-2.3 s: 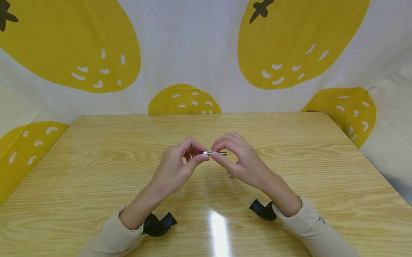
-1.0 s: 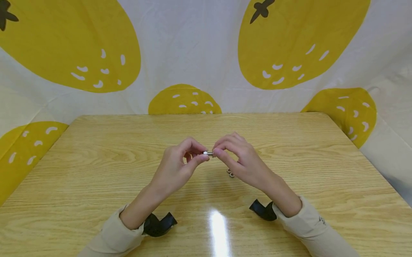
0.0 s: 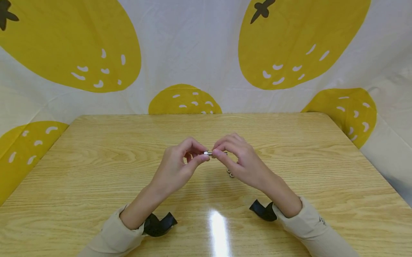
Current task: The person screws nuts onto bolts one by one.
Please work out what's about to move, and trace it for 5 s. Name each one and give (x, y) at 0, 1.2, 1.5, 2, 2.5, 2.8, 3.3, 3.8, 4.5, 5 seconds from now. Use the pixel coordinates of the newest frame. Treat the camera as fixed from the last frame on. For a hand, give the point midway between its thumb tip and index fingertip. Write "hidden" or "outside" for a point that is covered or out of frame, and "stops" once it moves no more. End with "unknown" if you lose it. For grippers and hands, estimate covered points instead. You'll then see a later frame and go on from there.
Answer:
silver hex bolt: (210, 153) (210, 153) (217, 153) (217, 152) (216, 153) (217, 153) (220, 153) (216, 153) stops

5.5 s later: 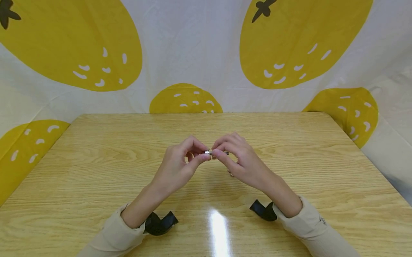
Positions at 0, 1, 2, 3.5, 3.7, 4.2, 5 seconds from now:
silver hex bolt: (210, 153) (218, 153) (219, 153) (219, 154) (219, 154) (210, 154) (218, 152)

